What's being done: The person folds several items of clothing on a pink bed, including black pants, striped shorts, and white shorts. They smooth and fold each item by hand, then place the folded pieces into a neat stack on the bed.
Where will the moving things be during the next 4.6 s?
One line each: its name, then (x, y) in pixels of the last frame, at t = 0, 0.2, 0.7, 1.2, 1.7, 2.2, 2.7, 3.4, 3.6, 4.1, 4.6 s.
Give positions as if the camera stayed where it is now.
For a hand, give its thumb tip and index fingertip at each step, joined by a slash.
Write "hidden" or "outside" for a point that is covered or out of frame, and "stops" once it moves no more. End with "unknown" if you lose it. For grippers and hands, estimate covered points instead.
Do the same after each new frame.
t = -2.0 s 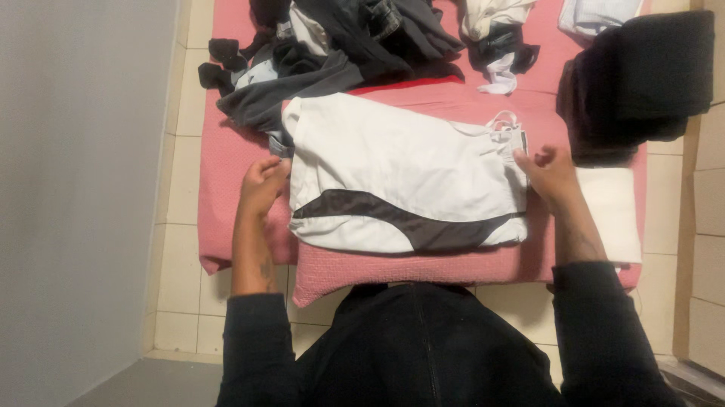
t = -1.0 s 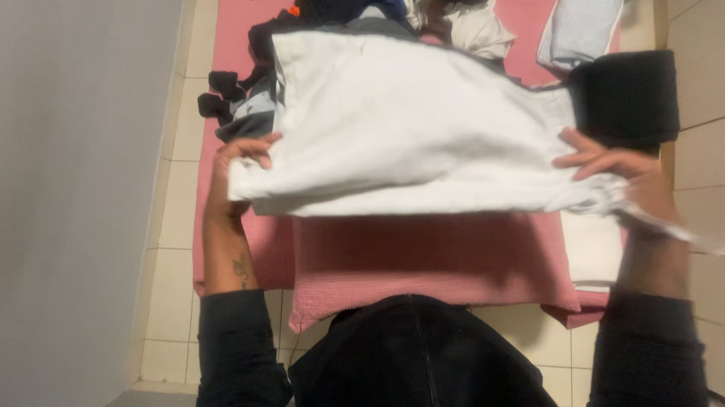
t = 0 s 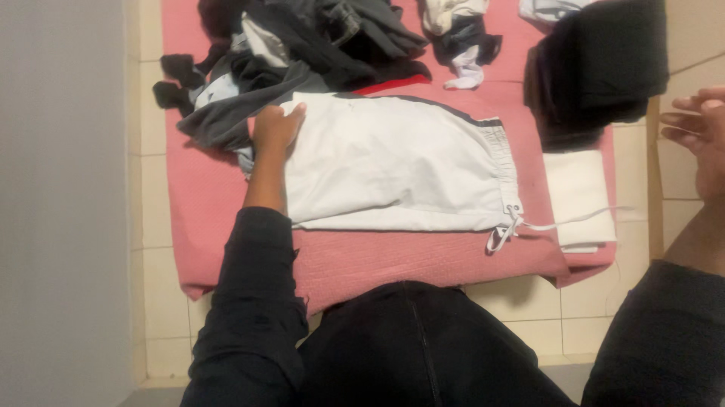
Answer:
white shorts with dark stripe: (397, 164) (399, 164) (391, 154) (377, 156) (380, 160) (375, 160) (386, 162) (364, 169) (362, 173) (343, 187) (352, 199)
left hand: (304, 106)/(287, 118) (307, 107)/(288, 108) (273, 80)/(263, 84) (249, 162)/(230, 150) (257, 217)/(234, 195) (304, 187)/(311, 167) (336, 179)/(304, 154) (453, 234)/(436, 192) (437, 223)/(430, 201) (402, 240)/(409, 225) (338, 261)/(365, 238)
right hand: (712, 104)/(699, 96) (657, 102)/(650, 100) (499, 109)/(509, 109) (393, 178)/(401, 137) (332, 216)/(325, 199) (367, 201)/(366, 158) (484, 146)/(524, 123) (471, 159)/(484, 131) (464, 160)/(471, 122) (422, 174)/(425, 120) (402, 142)/(411, 95)

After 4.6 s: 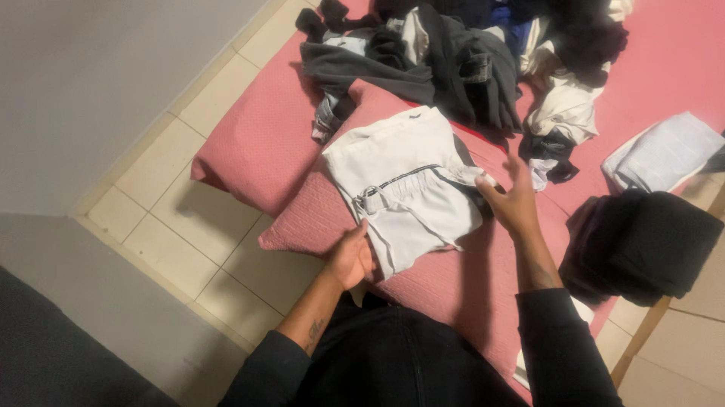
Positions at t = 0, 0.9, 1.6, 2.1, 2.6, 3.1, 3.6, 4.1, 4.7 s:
white shorts with dark stripe: (406, 190) (408, 190) (397, 207) (402, 180) (417, 166) (412, 163) (414, 195) (540, 362) outside
left hand: (364, 219)/(392, 223) (368, 246)/(387, 210) (341, 229)/(348, 221) (338, 188)/(336, 191) (393, 171)/(400, 159) (375, 162)/(346, 136) (368, 175)/(366, 171) (487, 263)/(493, 274) outside
right hand: (476, 178)/(507, 152) (495, 227)/(471, 181) (468, 224)/(465, 221) (465, 172)/(463, 168) (441, 173)/(441, 146) (448, 161)/(470, 150) (462, 204)/(461, 196) outside/(585, 392) outside

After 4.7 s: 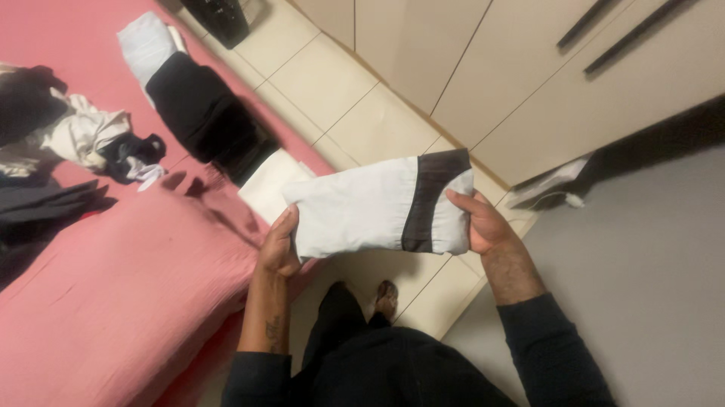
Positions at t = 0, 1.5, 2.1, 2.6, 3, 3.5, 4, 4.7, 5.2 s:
white shorts with dark stripe: (379, 207) outside (130, 16) (118, 30) (131, 40) (114, 48) stops
white and black soccer jersey: (100, 137) (100, 137) (100, 137) (100, 137) (100, 137) (128, 114) outside outside (233, 95)
left hand: (291, 206)/(313, 201) outside (166, 67)/(165, 80) (147, 54)/(132, 65) (159, 57)/(150, 79) outside/(137, 1) outside/(122, 20) outside (290, 67)/(270, 87)
right hand: (450, 192)/(435, 180) outside outside/(120, 6) (131, 35)/(110, 36) (136, 53)/(116, 55) (110, 91)/(116, 96) outside outside (188, 31)/(185, 63)

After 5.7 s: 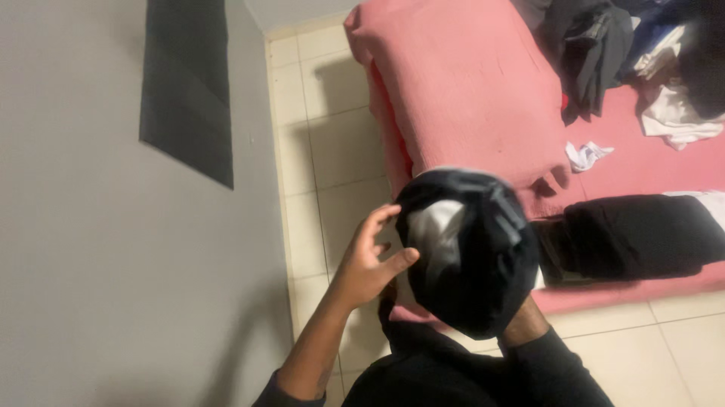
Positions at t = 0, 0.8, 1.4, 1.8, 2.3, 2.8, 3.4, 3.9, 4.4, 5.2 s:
white and black soccer jersey: (467, 251) (367, 54) (333, 10) outside outside outside outside outside outside outside
left hand: (411, 252)/(395, 212) (364, 66)/(374, 62) outside/(386, 10) outside (435, 1)/(453, 3) (427, 13)/(435, 24) outside outside outside outside
right hand: (455, 232)/(457, 198) (386, 84)/(420, 66) (451, 48)/(440, 38) outside outside (502, 50)/(491, 29) (531, 15)/(522, 15) outside outside (619, 9)/outside

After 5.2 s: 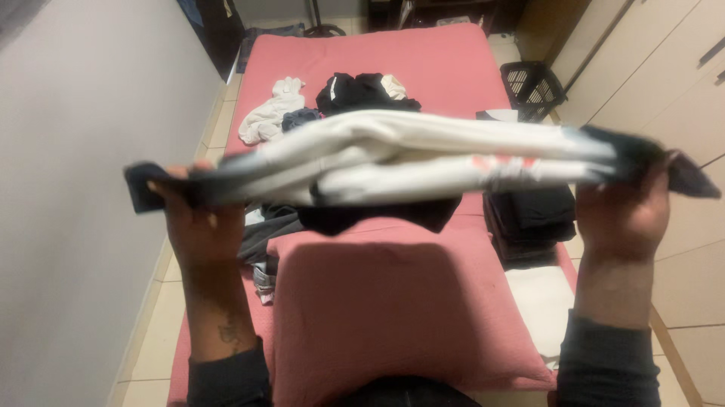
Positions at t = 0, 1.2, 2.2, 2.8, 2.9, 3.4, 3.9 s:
white and black soccer jersey: (408, 164) (387, 254) stops
left hand: (158, 193)/(189, 180) (354, 296)/(350, 282) (342, 280)/(338, 275) (353, 286)/(345, 284) (347, 276)/(340, 277) (331, 260)/(327, 260) (337, 260)/(332, 262)
right hand: (666, 164)/(631, 158) (436, 285)/(437, 286) (422, 281)/(420, 279) (421, 272)/(424, 267) (423, 270)/(424, 269) (419, 303)/(416, 295) (426, 287)/(429, 285)

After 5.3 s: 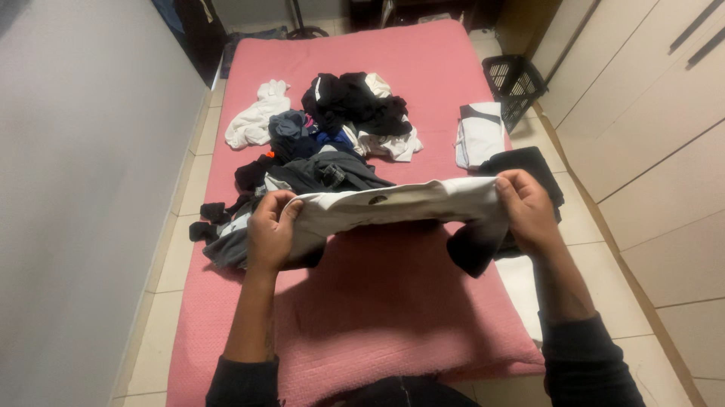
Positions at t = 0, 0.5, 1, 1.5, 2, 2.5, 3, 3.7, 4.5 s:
white and black soccer jersey: (391, 213) (393, 229) (388, 189) (397, 203) (376, 236) (430, 222) (468, 183) (418, 171) (412, 217)
left hand: (301, 202)/(297, 200) (293, 226)/(290, 219) (278, 176)/(278, 180) (274, 197)/(282, 184) (400, 185)/(392, 171) (445, 159)/(446, 135) (418, 130)/(427, 106) (364, 63)/(377, 71) (361, 216)/(369, 212)
right hand: (497, 182)/(491, 184) (491, 202)/(488, 193) (521, 161)/(510, 149) (532, 155)/(535, 150) (513, 151)/(512, 145) (473, 75)/(487, 101) outside/(555, 38) (515, 110)/(512, 96) (485, 214)/(472, 207)

